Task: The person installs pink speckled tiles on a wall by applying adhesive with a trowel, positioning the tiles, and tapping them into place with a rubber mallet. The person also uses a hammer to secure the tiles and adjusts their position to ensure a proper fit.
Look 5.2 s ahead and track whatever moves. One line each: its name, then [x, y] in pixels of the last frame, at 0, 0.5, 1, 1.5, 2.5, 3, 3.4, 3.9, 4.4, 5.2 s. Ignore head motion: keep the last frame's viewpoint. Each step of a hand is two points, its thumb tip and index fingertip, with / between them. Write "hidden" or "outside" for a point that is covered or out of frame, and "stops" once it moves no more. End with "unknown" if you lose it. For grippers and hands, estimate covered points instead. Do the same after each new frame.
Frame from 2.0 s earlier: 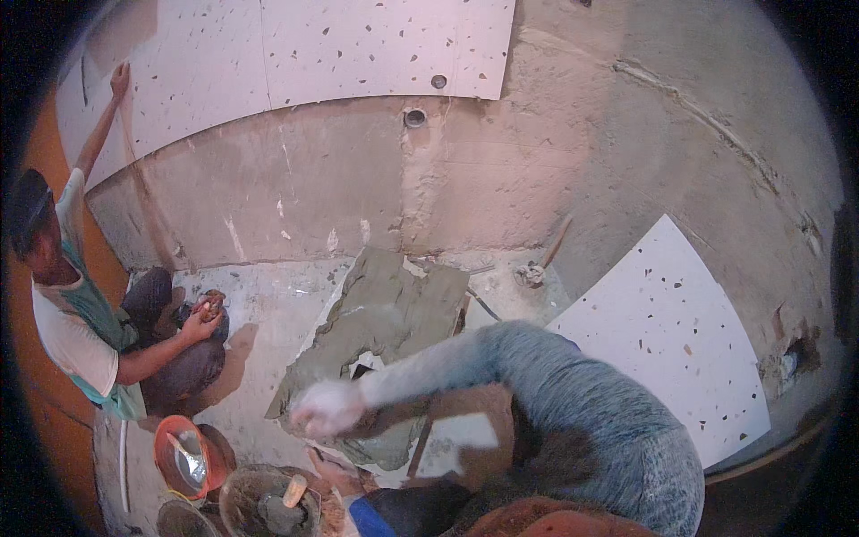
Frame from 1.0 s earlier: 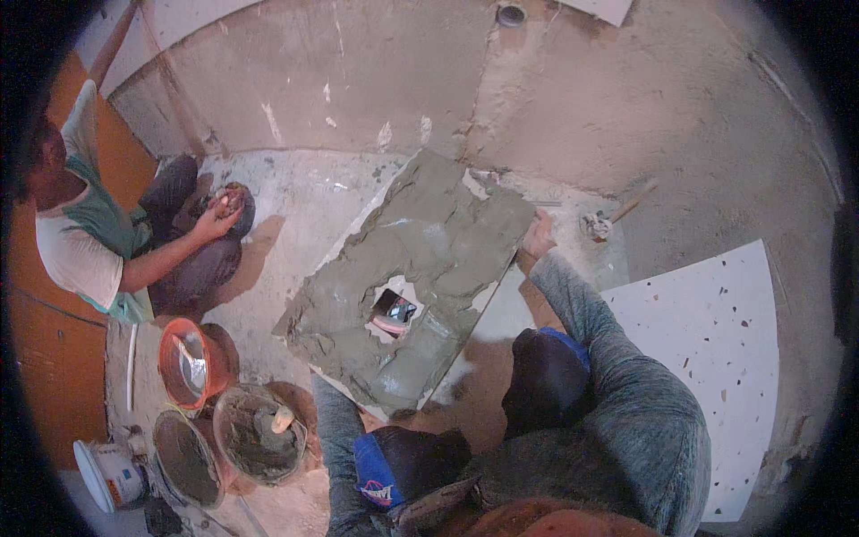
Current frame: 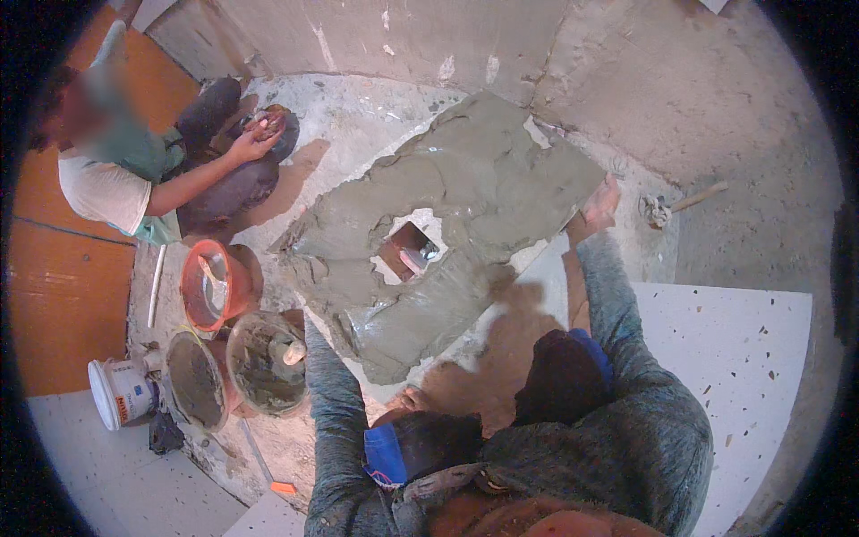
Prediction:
pink speckled tile with square cutout: [440, 231] [452, 230] [512, 241] [751, 146] hidden hidden hidden hidden hidden hidden
left hand: [300, 244]/[309, 229] [349, 342]/[347, 331] [408, 298]/[385, 279] [627, 34]/outside unknown
right hand: [605, 173]/[586, 158] [679, 168]/[660, 139] [731, 244]/[737, 198] [778, 189]/[779, 167] unknown

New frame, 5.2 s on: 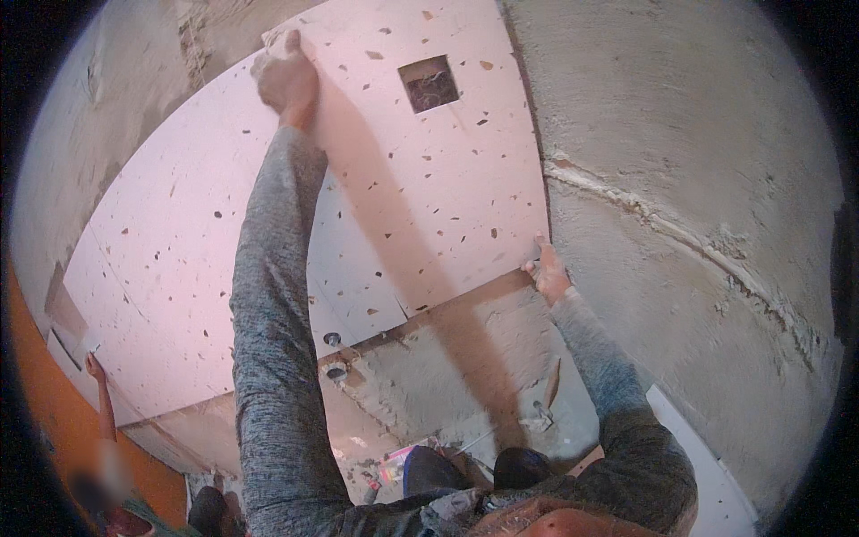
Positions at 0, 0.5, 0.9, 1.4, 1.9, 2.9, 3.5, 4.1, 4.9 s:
pink speckled tile with square cutout: [423, 148] [422, 150] [420, 154] [424, 154] [432, 157] [431, 183] [441, 181] [438, 186] [448, 185]
left hand: [297, 35]/[268, 61] [297, 37]/[269, 66] [294, 39]/[264, 67] [306, 34]/[275, 61] [313, 37]/[283, 53] [312, 30]/[285, 33] [361, 101]/[317, 79] [373, 106]/[332, 78] [381, 111]/[350, 84]
right hand: [540, 236]/[534, 238] [542, 238]/[537, 248] [540, 248]/[533, 252] [535, 247]/[528, 253] [534, 245]/[527, 248] [534, 245]/[532, 250] [534, 251]/[536, 248] [527, 264]/[536, 243] [530, 260]/[543, 240]

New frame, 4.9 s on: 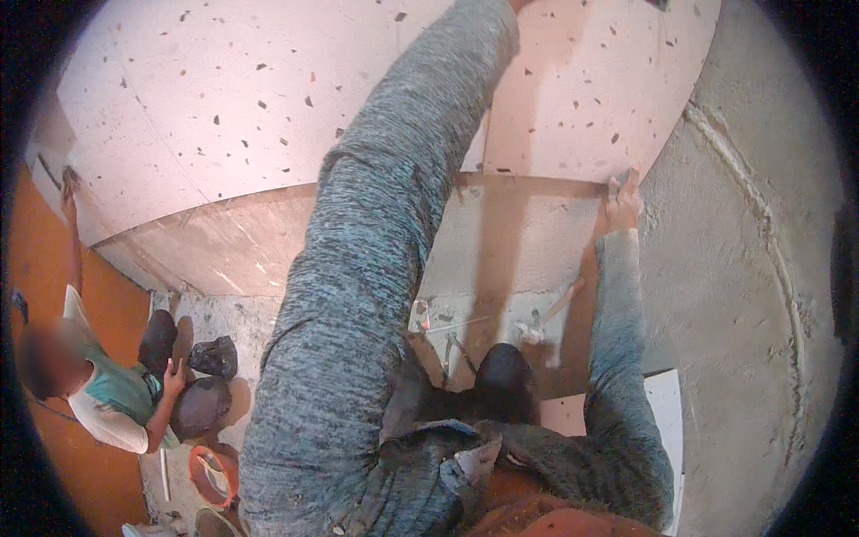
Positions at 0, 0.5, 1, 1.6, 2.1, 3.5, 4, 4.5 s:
pink speckled tile with square cutout: [597, 60] [597, 55] [580, 57] [599, 44] [589, 42] hidden hidden hidden
left hand: outside outside outside [595, 22]/outside [597, 55]/[600, 20] unknown
right hand: [621, 179]/[637, 168] [618, 180]/[640, 170] [611, 181]/[630, 168] [635, 171]/[628, 170] [610, 175]/[623, 166] [522, 328]/[516, 327] [424, 396]/[422, 392] [411, 458]/[410, 448]

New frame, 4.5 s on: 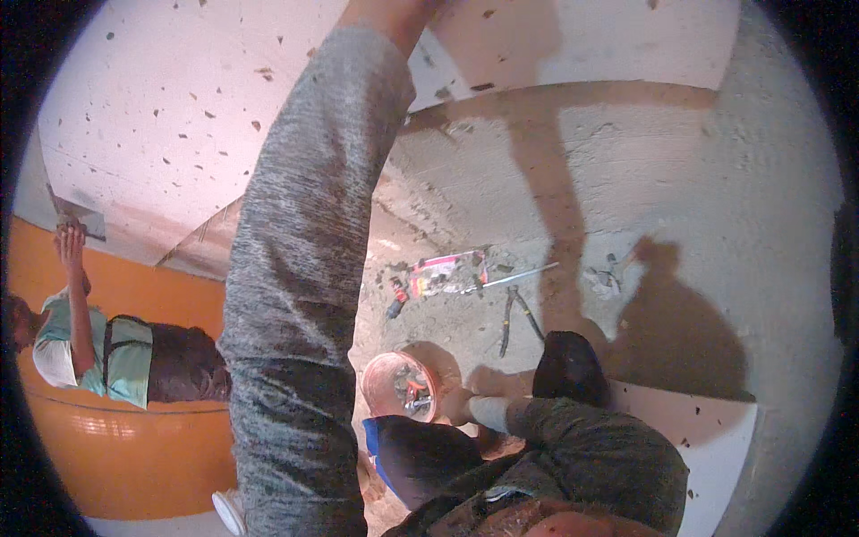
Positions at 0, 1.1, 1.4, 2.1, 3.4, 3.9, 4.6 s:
rubber mallet with wooden handle: [446, 409] [704, 183] [630, 99] [603, 130] hidden hidden hidden
right hand: [462, 423]/[464, 412] [655, 204]/[655, 195] [627, 155]/[639, 138] [587, 154]/[602, 143] unknown

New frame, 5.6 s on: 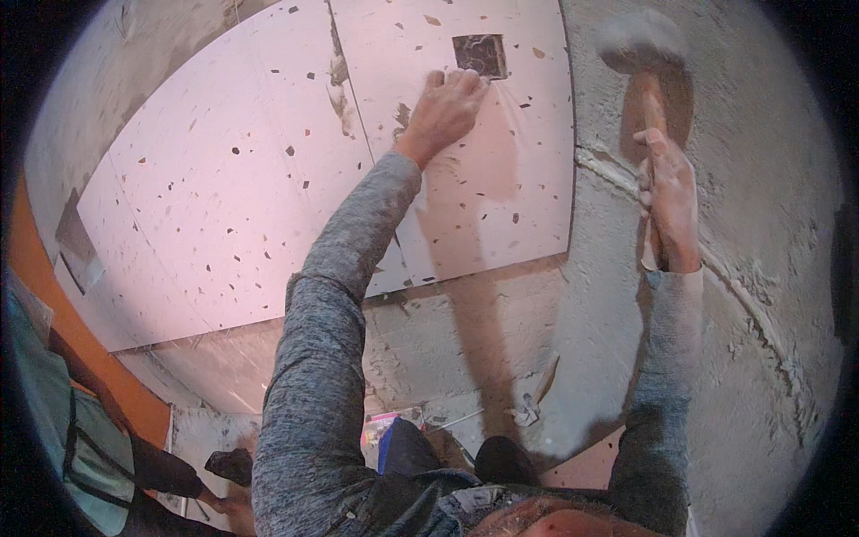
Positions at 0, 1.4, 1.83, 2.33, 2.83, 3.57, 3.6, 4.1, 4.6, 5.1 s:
pink speckled tile with square cutout: [463, 132] [467, 153] [461, 133] stops
rubber mallet with wooden handle: [648, 83] [656, 194] [650, 94] [659, 80] [427, 23] [414, 21] [418, 18] [421, 26] [503, 25] [553, 23]
right hand: [652, 131]/[639, 146] [662, 150]/[648, 150] [653, 136]/[639, 147] [661, 133]/[648, 141] [443, 44]/[458, 38] [417, 37]/[441, 39] [420, 31]/[441, 33] [420, 43]/[437, 39] [495, 0]/outside [539, 16]/[529, 23]

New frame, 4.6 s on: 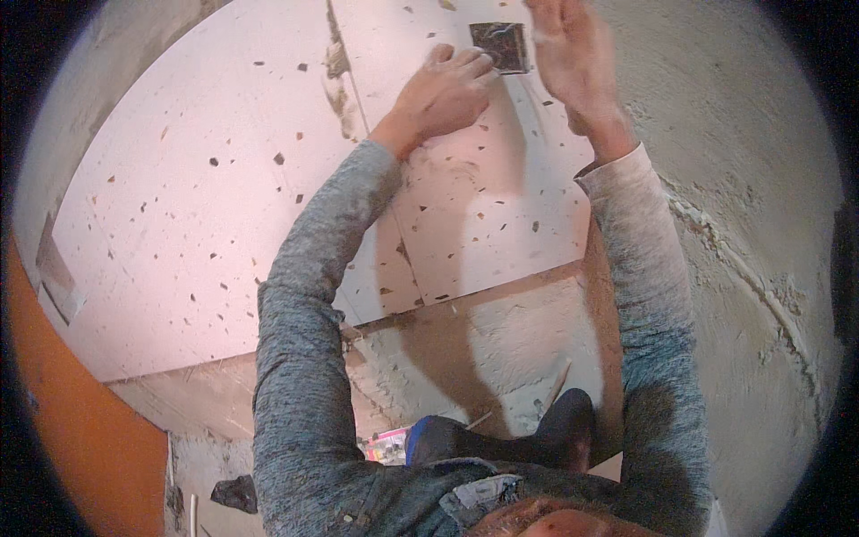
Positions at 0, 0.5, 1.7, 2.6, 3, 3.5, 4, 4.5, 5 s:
pink speckled tile with square cutout: [472, 134] [478, 130] [490, 168] [494, 176] [499, 177] [490, 145] [474, 133] stops
rubber mallet with wooden handle: [548, 11] [591, 15] [480, 294] [514, 351] [505, 319] [494, 308] [540, 279] [532, 268] [532, 265]
left hand: [487, 95]/[493, 79] [487, 93]/[494, 76] [479, 82]/[482, 81] [485, 80]/[486, 81] [491, 83]/[498, 76] [477, 89]/[484, 78] [474, 92]/[481, 70] [461, 87]/[470, 52] [460, 86]/[475, 63]
right hand: outside [580, 5]/[562, 13] [486, 317]/[489, 300] [497, 336]/[508, 314] [495, 338]/[505, 315] [500, 337]/[506, 332] [536, 315]/[535, 311] [538, 305]/[541, 303] [532, 303]/[539, 305]

